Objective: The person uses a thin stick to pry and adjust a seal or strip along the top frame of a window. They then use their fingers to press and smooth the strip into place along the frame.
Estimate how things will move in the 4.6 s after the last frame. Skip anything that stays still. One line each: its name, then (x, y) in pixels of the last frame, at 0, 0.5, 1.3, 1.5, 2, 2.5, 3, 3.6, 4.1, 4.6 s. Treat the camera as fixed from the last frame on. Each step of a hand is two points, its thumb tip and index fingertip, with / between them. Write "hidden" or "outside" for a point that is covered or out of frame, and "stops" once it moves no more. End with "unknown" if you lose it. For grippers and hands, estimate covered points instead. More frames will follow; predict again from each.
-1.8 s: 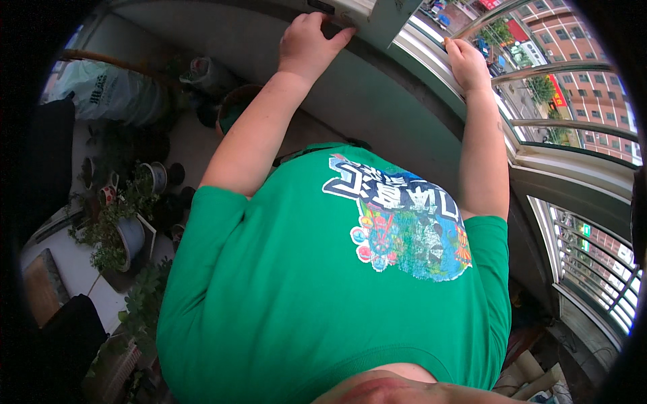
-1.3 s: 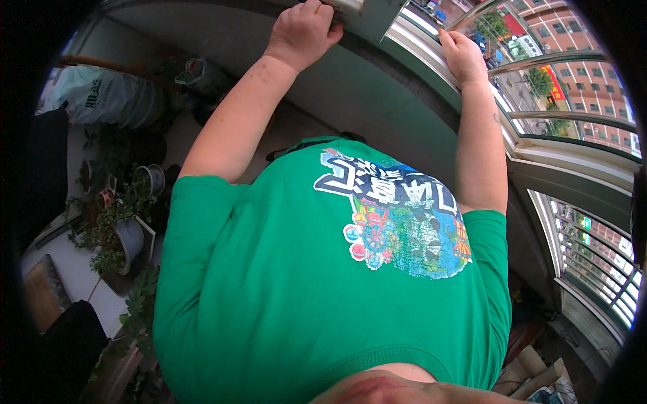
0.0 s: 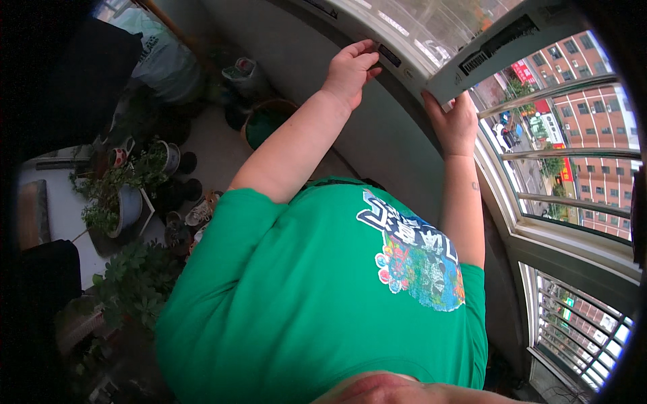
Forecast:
white-framed sliding window sash: (435, 18) (435, 18) (435, 18) (435, 18) (435, 18) outside (526, 54) (506, 62) (512, 70) (512, 70)
left hand: (374, 52)/(373, 42) (344, 17)/(335, 10) (344, 17)/(340, 12) (340, 17)/(336, 12) (339, 16)/(335, 7) (343, 24)/(340, 13) (313, 28)/(317, 19) outside outside outside
right hand: (427, 94)/(445, 88) (433, 99)/(454, 93) (438, 103)/(459, 98) (438, 104)/(459, 98) (437, 102)/(458, 98) (444, 108)/(459, 104) (503, 203)/(512, 197) (508, 224)/(519, 222) (509, 230)/(523, 229) (510, 231)/(524, 230)

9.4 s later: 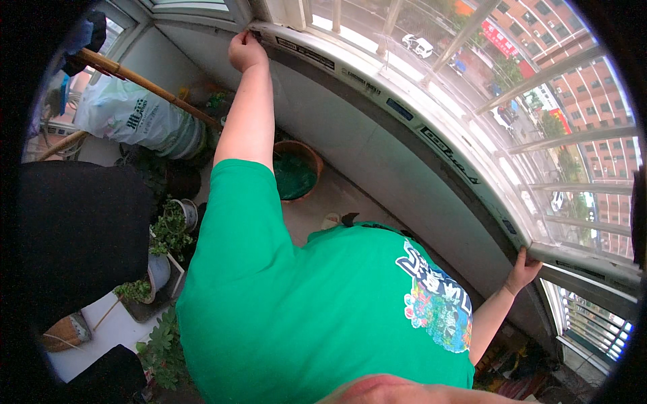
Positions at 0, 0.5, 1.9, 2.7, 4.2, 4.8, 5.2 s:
left hand: (249, 32)/(246, 32) (245, 33)/(242, 35) (375, 141)/(375, 139) (405, 179)/(414, 178) (387, 178)/(393, 178) (383, 179)/(388, 178) (383, 179)/(387, 178)
right hand: (525, 248)/(537, 244) (525, 248)/(538, 245) (516, 231)/(530, 228) (424, 190)/(447, 157) (414, 165)/(431, 132) (422, 155)/(429, 122) (420, 155)/(428, 126)

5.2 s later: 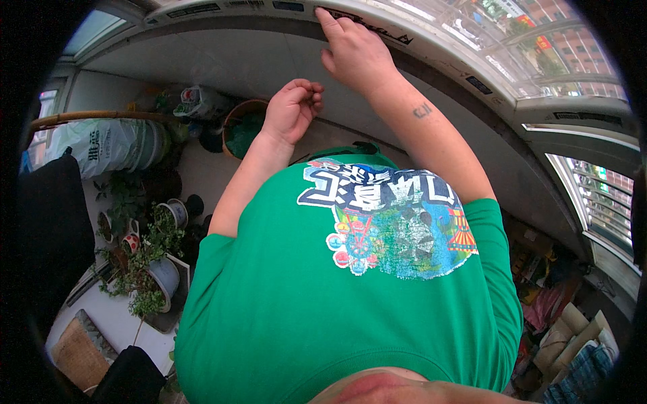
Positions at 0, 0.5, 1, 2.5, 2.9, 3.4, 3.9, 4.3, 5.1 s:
left hand: (307, 90)/(309, 86) (307, 91)/(308, 86) (294, 34)/(294, 38) (282, 17)/(278, 22) (275, 15)/(274, 20) (337, 33)/(337, 36) (341, 31)/(340, 32) (337, 27)/(334, 28) (320, 32)/(316, 30)
right hand: (331, 45)/(324, 11) (333, 48)/(328, 22) (398, 67)/(396, 59) (388, 72)/(387, 66) (386, 72)/(385, 65) (382, 73)/(382, 67) (376, 74)/(376, 68) (369, 73)/(369, 68) (355, 74)/(353, 69)

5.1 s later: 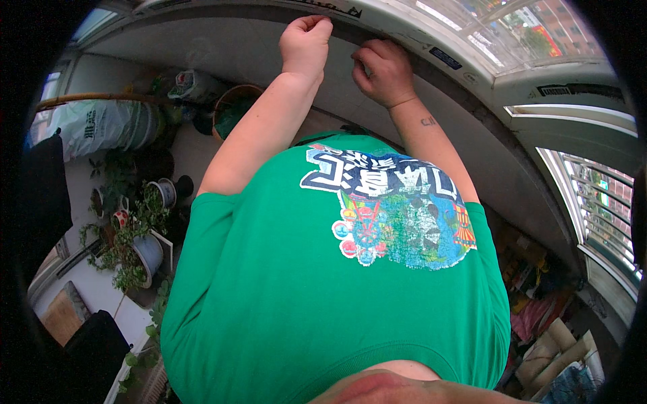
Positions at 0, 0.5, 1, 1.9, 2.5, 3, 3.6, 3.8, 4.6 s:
thin strip of protective film: hidden (333, 10) (340, 15) (353, 25) (364, 31) (327, 37) (329, 36) (332, 42) hidden
left hand: (330, 19)/(325, 18) (333, 9)/(329, 12) (337, 19)/(335, 20) (354, 33)/(352, 35) (363, 42)/(361, 40) (311, 41)/(312, 46) (308, 41)/(308, 42) (311, 44)/(312, 45) (313, 35)/(320, 36)
right hand: (360, 63)/(359, 58) (359, 63)/(357, 58) (362, 63)/(361, 59) (361, 63)/(361, 56) (359, 64)/(359, 55) (357, 68)/(357, 54) (334, 72)/(367, 19) (334, 66)/(354, 20) (352, 67)/(350, 48)

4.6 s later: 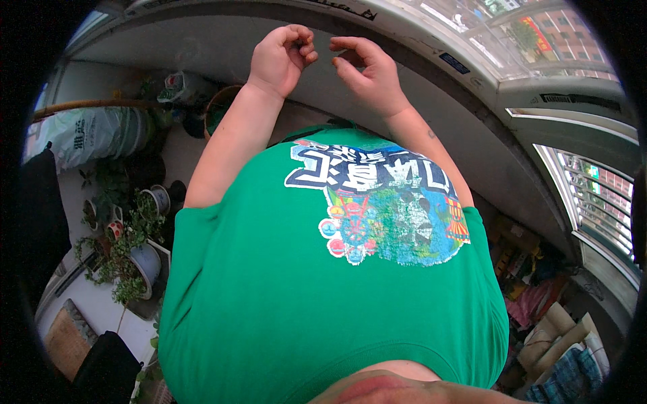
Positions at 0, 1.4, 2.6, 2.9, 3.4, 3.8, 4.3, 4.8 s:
thin strip of protective film: hidden (280, 15) (249, 11) (256, 10) (297, 13) (297, 3) (294, 14) (279, 17)
left hand: (296, 34)/(303, 35) (284, 11)/(277, 13) (247, 20)/(240, 23) (252, 24)/(246, 25) (295, 35)/(290, 33) (266, 21)/(279, 18) (288, 1)/(304, 2) (270, 10)/(280, 11)
right hand: (337, 64)/(334, 45) (356, 85)/(356, 71) (335, 76)/(331, 63) (296, 29)/(287, 29) (292, 8)/(282, 10) (293, 12)/(284, 15) (289, 23)/(284, 30) (278, 38)/(275, 42)

